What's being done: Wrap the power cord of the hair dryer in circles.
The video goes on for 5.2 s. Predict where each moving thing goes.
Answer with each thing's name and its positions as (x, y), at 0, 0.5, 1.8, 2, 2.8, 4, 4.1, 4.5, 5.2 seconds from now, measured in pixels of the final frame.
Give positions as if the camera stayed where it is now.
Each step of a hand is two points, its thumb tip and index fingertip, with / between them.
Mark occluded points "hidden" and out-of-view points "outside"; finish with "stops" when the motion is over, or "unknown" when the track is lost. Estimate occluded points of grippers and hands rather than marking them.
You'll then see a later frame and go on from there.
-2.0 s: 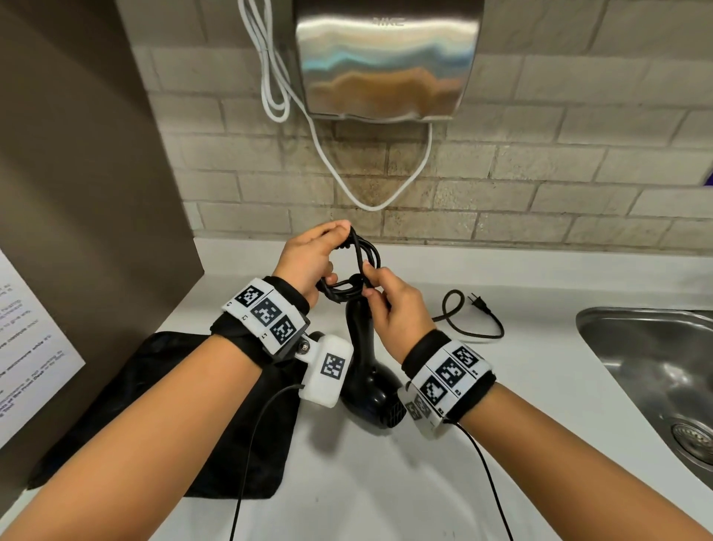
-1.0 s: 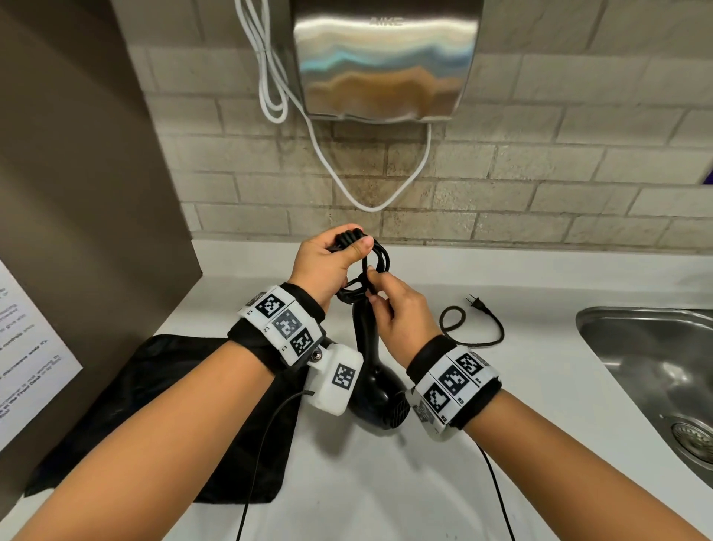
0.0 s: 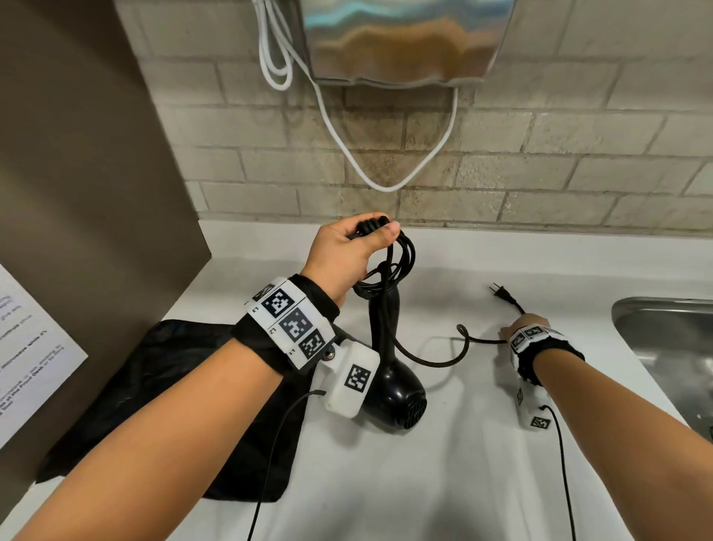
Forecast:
left hand: (395, 225)/(391, 219) (390, 221)/(389, 219) (382, 208)/(380, 211) (379, 208)/(380, 212) (386, 234)/(391, 225) (397, 253)/(398, 234) (392, 248)/(393, 231) (394, 243)/(393, 228) (396, 256)/(398, 236)
right hand: (503, 346)/(506, 325) (503, 334)/(506, 329) (411, 271)/(412, 284) (418, 277)/(416, 286) (390, 261)/(375, 242) (445, 221)/(434, 218) (410, 244)/(414, 223) (407, 290)/(408, 291) (397, 269)/(403, 249)

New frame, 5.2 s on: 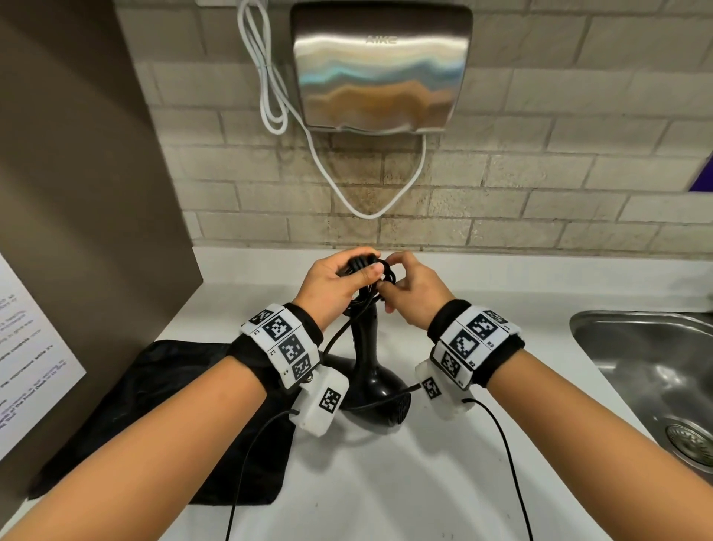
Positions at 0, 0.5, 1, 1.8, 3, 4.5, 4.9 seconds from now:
black hair dryer with power cord: (367, 364) (373, 366) (371, 368) (376, 370) stops
left hand: (378, 267)/(379, 252) (379, 268)/(381, 251) (369, 265)/(373, 254) (370, 262)/(379, 256) (377, 278)/(389, 270) (364, 254)/(372, 266) (361, 260)/(366, 274)
right hand: (379, 280)/(384, 264) (399, 290)/(376, 269) (411, 332)/(398, 334) (389, 309)/(361, 281) (434, 244)/(428, 244) (388, 288)/(375, 287) (410, 268)/(402, 264)

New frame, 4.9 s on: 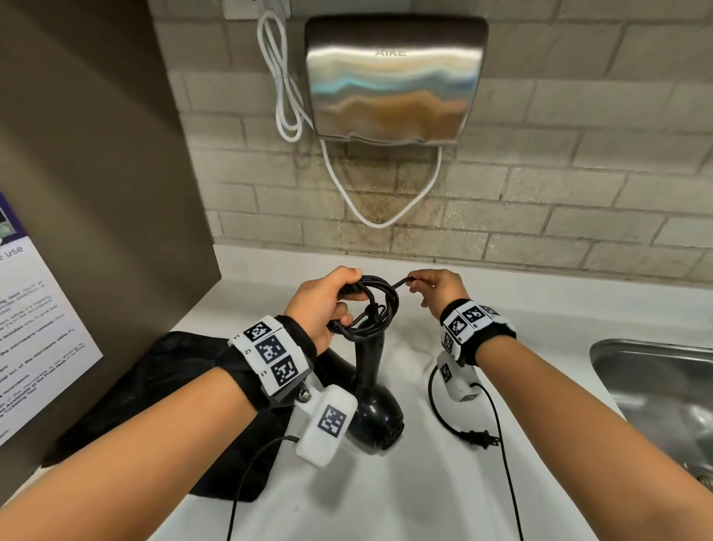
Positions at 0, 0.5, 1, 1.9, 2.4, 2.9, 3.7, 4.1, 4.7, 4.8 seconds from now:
black hair dryer with power cord: (368, 384) (362, 376) (360, 378) (358, 378) (362, 376) (363, 374) (365, 372) (371, 368) (376, 374) (376, 375)
left hand: (354, 271)/(358, 285) (348, 262)/(355, 271) (350, 263)/(360, 270) (368, 273)/(375, 258) (364, 262)/(366, 250) (368, 263)/(371, 251) (374, 266)/(379, 254) (384, 263)/(388, 248) (382, 251)/(392, 252) (384, 253)/(395, 254)
right hand: (414, 280)/(407, 275) (417, 303)/(393, 287) (396, 297)/(386, 303) (397, 220)/(398, 226) (409, 360)/(408, 346) (447, 359)/(434, 340) (476, 335)/(460, 335) (435, 276)/(438, 265) (384, 274)/(396, 264) (388, 272)/(416, 256)

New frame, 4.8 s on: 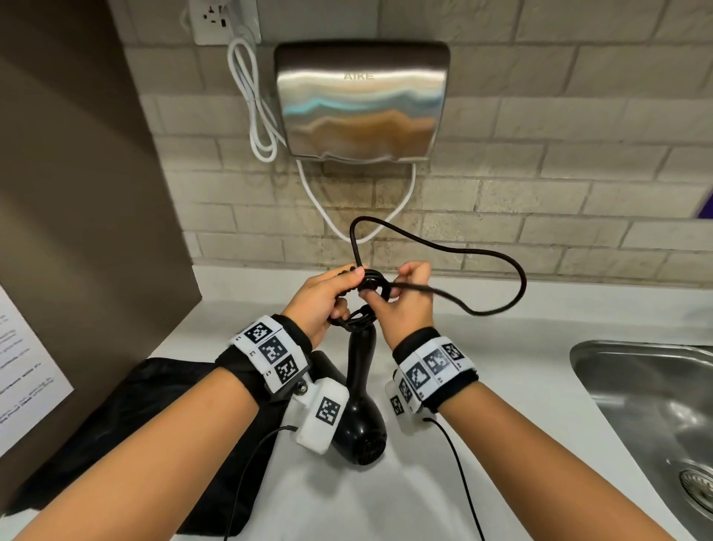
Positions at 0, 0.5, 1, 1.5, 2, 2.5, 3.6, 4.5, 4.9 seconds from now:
left hand: (360, 271)/(372, 271) (357, 273)/(363, 251) (340, 267)/(347, 257) (344, 269)/(353, 251) (340, 276)/(353, 269) (342, 268)/(350, 247) (347, 278)/(359, 270) (354, 287)/(347, 272) (353, 283)/(349, 273)
right hand: (366, 289)/(392, 272) (379, 316)/(382, 302) (470, 377)/(472, 374) (360, 341)/(352, 319) (415, 303)/(406, 308) (368, 332)/(350, 307) (384, 291)/(380, 303) (397, 208)/(393, 208) (375, 223)/(383, 228)

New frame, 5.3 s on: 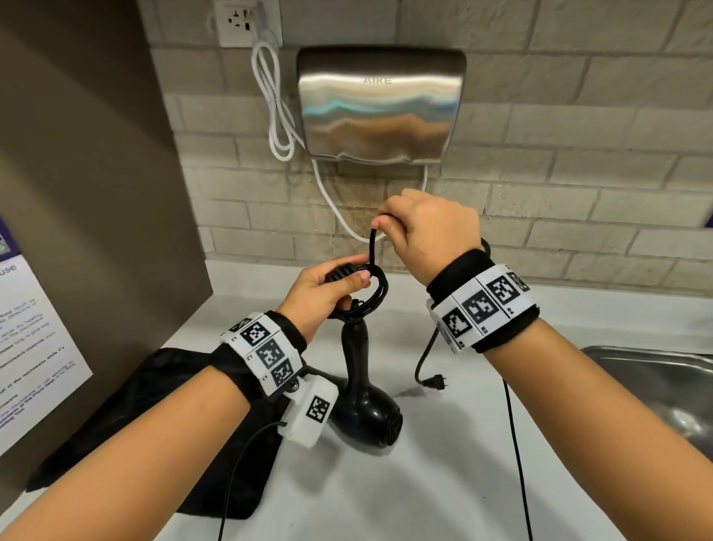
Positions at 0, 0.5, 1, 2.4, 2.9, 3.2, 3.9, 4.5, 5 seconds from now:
left hand: (365, 274)/(370, 254) (376, 272)/(389, 254) (351, 255)/(359, 250) (352, 254)/(362, 258) (362, 259)/(370, 262) (375, 265)/(385, 266) (365, 262)/(380, 263) (368, 257)/(385, 261) (364, 262)/(381, 268)
right hand: (373, 209)/(378, 211) (372, 217)/(374, 219) (393, 296)/(391, 269) (437, 297)/(428, 288) (379, 288)/(393, 286) (384, 279)/(383, 261) (437, 330)/(427, 336) (382, 316)/(361, 291) (384, 308)/(372, 293)

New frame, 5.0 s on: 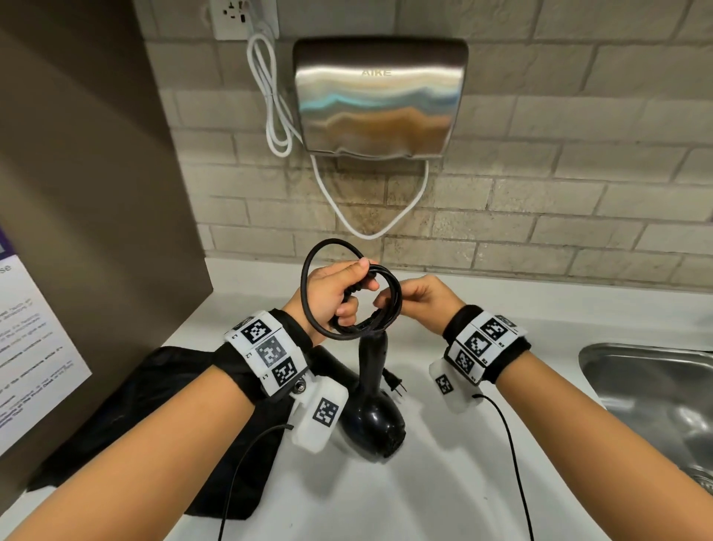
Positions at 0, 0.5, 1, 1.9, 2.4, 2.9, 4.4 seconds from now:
left hand: (363, 260)/(379, 267) (351, 260)/(366, 258) (358, 256)/(368, 246) (376, 273)/(381, 266) (376, 275)/(385, 266) (359, 263)/(366, 253) (372, 260)/(386, 256)
right hand: (383, 307)/(371, 292) (439, 298)/(434, 296) (394, 299)/(383, 300) (396, 238)/(395, 245) (386, 213)/(389, 213) (412, 331)/(428, 285) (379, 277)/(394, 251)

